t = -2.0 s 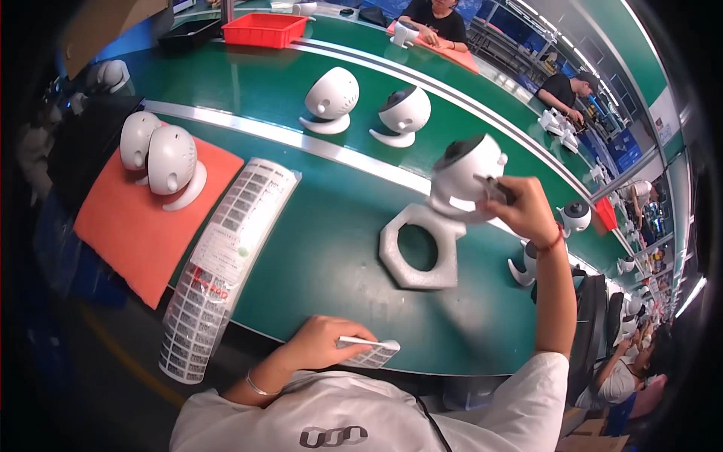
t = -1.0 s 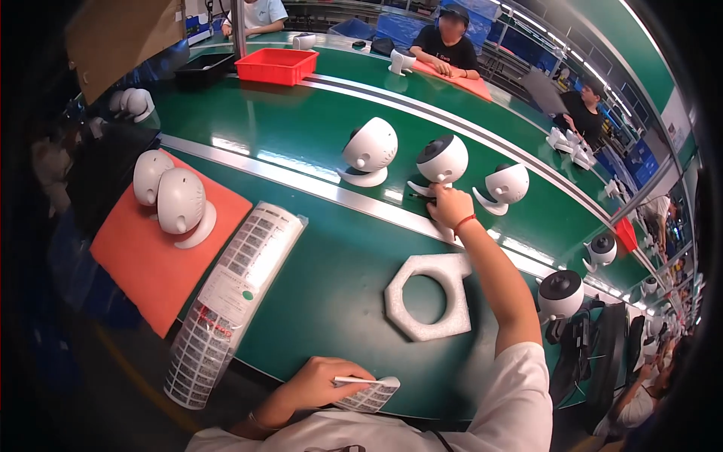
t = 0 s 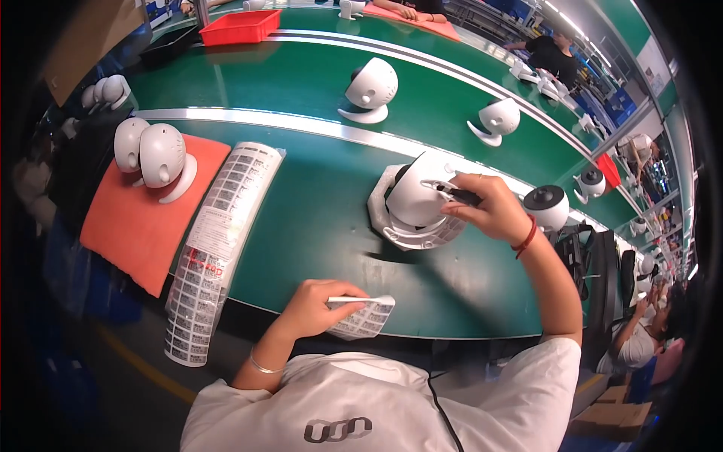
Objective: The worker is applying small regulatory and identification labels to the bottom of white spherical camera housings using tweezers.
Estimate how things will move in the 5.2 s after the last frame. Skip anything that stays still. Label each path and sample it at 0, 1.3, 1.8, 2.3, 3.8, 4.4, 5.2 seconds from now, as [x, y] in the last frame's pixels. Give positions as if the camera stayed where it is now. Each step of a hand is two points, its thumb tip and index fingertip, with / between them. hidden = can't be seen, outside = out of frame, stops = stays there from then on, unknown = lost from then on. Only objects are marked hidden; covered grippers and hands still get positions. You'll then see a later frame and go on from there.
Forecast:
white spherical camera: [371, 88] [467, 128] [497, 180] [494, 196] stops
small sheet of RoHS labels: [364, 316] [364, 317] [360, 311] [392, 313] [392, 302] stops
black tweezers: [456, 193] [460, 160] [481, 215] [483, 316] [445, 300] [448, 291] [435, 278]
small RoHS label: hidden hidden hidden hidden [392, 269] [411, 250] [404, 235]
left hand: [361, 306]/[362, 296] [363, 307]/[364, 298] [358, 291]/[357, 278] [400, 281]/[389, 246] [394, 279]/[390, 249] [381, 294]/[377, 255] [376, 302]/[378, 268]
right hand: [445, 212]/[449, 193] [454, 166]/[459, 159] [479, 218]/[481, 207] [455, 303]/[466, 276] [425, 303]/[432, 282] [440, 286]/[438, 274] [428, 273]/[426, 255]

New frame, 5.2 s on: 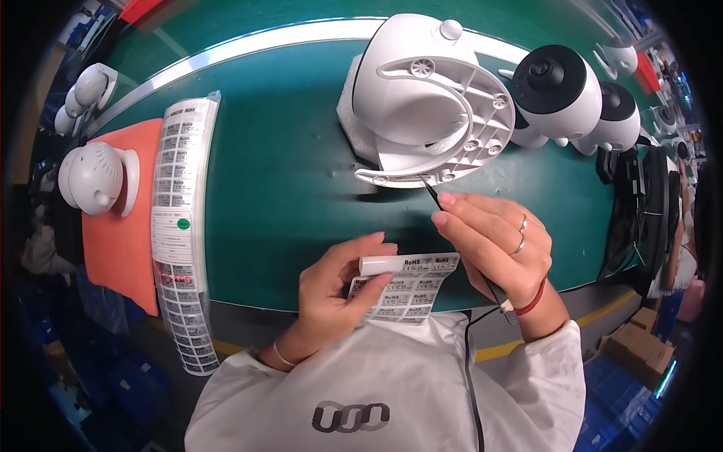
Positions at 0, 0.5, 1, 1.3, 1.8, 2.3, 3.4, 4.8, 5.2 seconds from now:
white spherical camera: [429, 99] [429, 99] [429, 99] [429, 99] outside outside outside stops
white spherical camera: [94, 86] [94, 86] [94, 86] [94, 86] [94, 86] [94, 86] outside [421, 81] [360, 102]
small sheet of RoHS labels: [403, 287] [406, 284] [407, 283] [410, 283] [409, 281] [312, 275] [294, 269] [312, 273] [313, 285]
black tweezers: [467, 249] [501, 199] [497, 213] [492, 92] outside outside hidden [495, 64] [149, 102]
left hand: [385, 276]/[377, 233] [385, 273]/[379, 231] [391, 267]/[388, 235] [397, 261]/[395, 231] [397, 260]/[394, 230] [301, 252]/[281, 231] [291, 266]/[271, 243] [284, 236]/[271, 218] [297, 257]/[282, 235]
right hand: [456, 235]/[450, 214] [468, 208]/[469, 177] [481, 215]/[484, 170] [594, 111]/[562, 80] outside outside [187, 43]/[199, 22] [490, 117]/[502, 75] [149, 106]/[158, 92]

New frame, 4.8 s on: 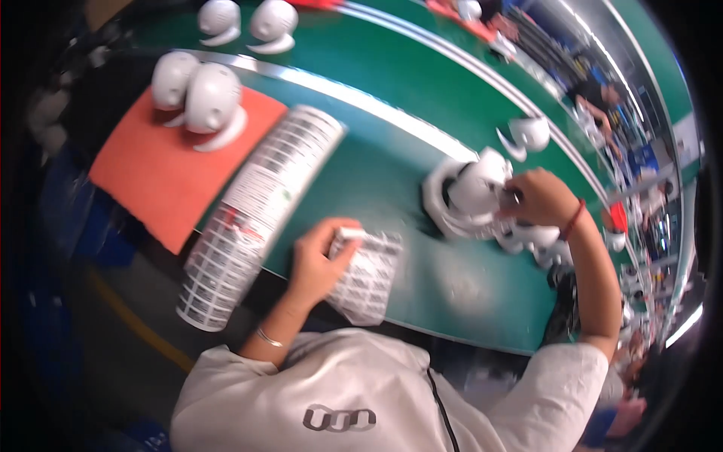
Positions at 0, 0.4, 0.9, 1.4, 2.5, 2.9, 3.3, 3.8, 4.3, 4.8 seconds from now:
white spherical camera: [272, 23] [272, 23] [299, 26] outside [155, 156] [162, 149] stops
white spherical camera: [219, 19] [219, 19] [219, 19] [219, 19] [219, 19] [219, 19] [219, 19] [278, 38] [316, 42] [274, 59]
small sheet of RoHS labels: [366, 275] [374, 279] [374, 264] [367, 275] [373, 280] [375, 277] [299, 283] [196, 262] [204, 279] [210, 279]
black tweezers: [512, 194] [300, 89] [288, 64] [308, 25] [286, 48] [280, 54] [289, 62] [301, 73] [313, 85] [261, 101]
left hand: [358, 242]/[355, 226] [367, 257]/[365, 239] [366, 265]/[364, 245] [367, 252]/[364, 236] [372, 252]/[369, 235] [376, 258]/[375, 239] [318, 292]/[300, 267] [160, 228]/[158, 210] [161, 225]/[156, 212] [170, 221]/[165, 209]
right hand: [501, 217]/[512, 200] [303, 92]/[309, 88] [300, 63]/[304, 59] [309, 20]/[309, 15] [229, 177]/[216, 164] [279, 58]/[279, 53] [295, 59]/[297, 54] [308, 70]/[318, 61] [323, 77]/[325, 79] [273, 102]/[279, 105]

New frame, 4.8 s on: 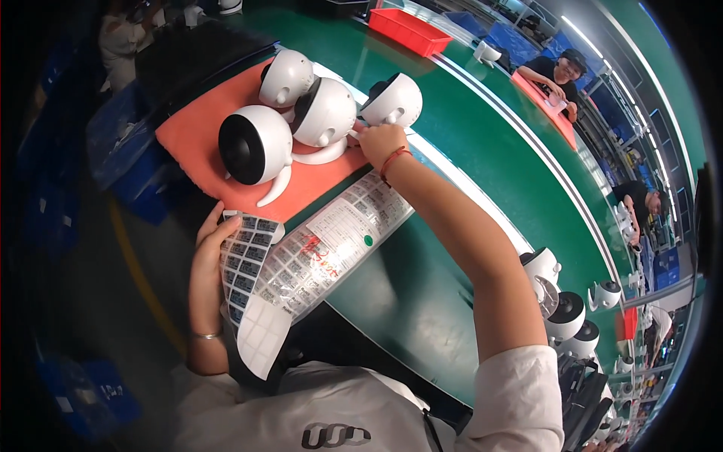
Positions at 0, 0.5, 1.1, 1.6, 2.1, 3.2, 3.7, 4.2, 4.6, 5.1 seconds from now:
small sheet of RoHS labels: [254, 288] [229, 293] [449, 367] [474, 364] [462, 368] [464, 362] [455, 367] [458, 366] [470, 351] [468, 356]
black tweezers: [355, 134] [417, 223] [507, 380] [527, 381] [527, 378] [502, 382] [507, 362] [505, 349] [507, 355] [519, 359]
small RoHS label: hidden hidden hidden hidden hidden [478, 348] [501, 329] [499, 315] [500, 319] [516, 321]
left hand: [233, 219]/[226, 203] [186, 227]/[186, 203] [478, 339]/[494, 310] [495, 352]/[503, 336] [479, 341]/[479, 334] [461, 353]/[476, 324] [453, 359]/[469, 326] [456, 363]/[472, 334] [460, 349]/[481, 299] [481, 329]/[502, 305]
right hand: [366, 140]/[370, 144] [383, 171]/[386, 177] [491, 367]/[487, 351] [501, 363]/[508, 362] [546, 367]/[522, 362] [479, 379]/[494, 369] [492, 363]/[509, 352] [493, 347]/[506, 336] [498, 349]/[506, 342] [506, 344]/[518, 340]

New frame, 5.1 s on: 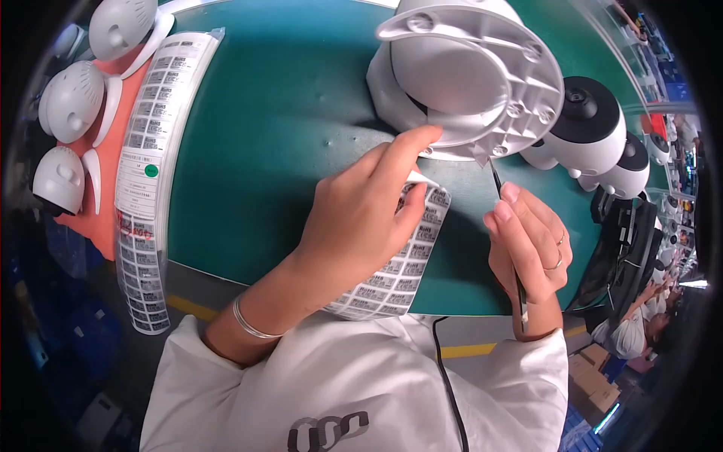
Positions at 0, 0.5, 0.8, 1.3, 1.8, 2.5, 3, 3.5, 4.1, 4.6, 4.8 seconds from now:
white spherical camera: [465, 77] [477, 79] [481, 87] [481, 73] [490, 89] stops
small sheet of RoHS labels: [398, 258] [426, 248] [414, 256] [413, 264] [375, 348] [388, 362] [376, 351] [367, 347] [390, 345] [388, 346] [390, 352]
black tweezers: [512, 243] [533, 258] [543, 257] [597, 246] [452, 345] [450, 349] [536, 289] [486, 304] [502, 317] [489, 304] [499, 306]
small RoHS label: [482, 158] [472, 151] [466, 147] [459, 196] [448, 255] [444, 277] [428, 243] [426, 235] [434, 240] [438, 241] [454, 240]
left hand: [416, 189]/[432, 132] [445, 152]/[448, 130] [439, 154]/[446, 131] [437, 160]/[446, 137] [416, 327]/[442, 252] [413, 353]/[440, 260] [393, 331]/[419, 240] [382, 313]/[413, 237] [410, 330]/[425, 239] [411, 330]/[428, 242] [412, 346]/[427, 253]
right hand: [479, 209]/[495, 205] [514, 186]/[529, 192] [524, 216]/[543, 215] [554, 169]/[565, 163] [475, 264]/[469, 259] [473, 298]/[465, 274] [573, 303]/[527, 270] [453, 292]/[474, 272] [465, 297]/[480, 281] [458, 286]/[470, 271] [470, 290]/[483, 276]

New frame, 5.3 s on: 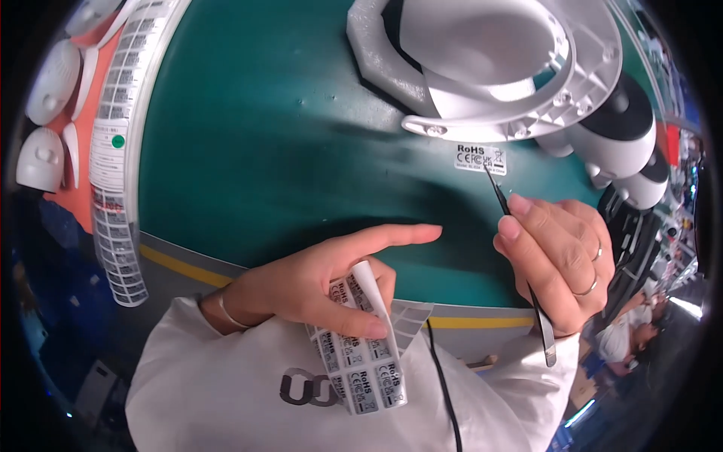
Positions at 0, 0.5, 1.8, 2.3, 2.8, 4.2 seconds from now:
small sheet of RoHS labels: [361, 345] [359, 344] [367, 345] [365, 314] [298, 265] [268, 232]
black tweezers: [522, 266] [542, 222] [516, 237] [652, 77] hidden hidden
small RoHS label: [480, 158] [475, 139] [465, 140] hidden hidden hidden
left hand: [384, 342]/[417, 233] [385, 340]/[427, 241] [386, 342]/[431, 242] [387, 310]/[429, 223] [294, 237]/[286, 168] [266, 217]/[264, 159]
right hand: [502, 227]/[509, 220] [516, 211]/[516, 185] [496, 169]/[502, 153] [648, 134]/[640, 84] unknown

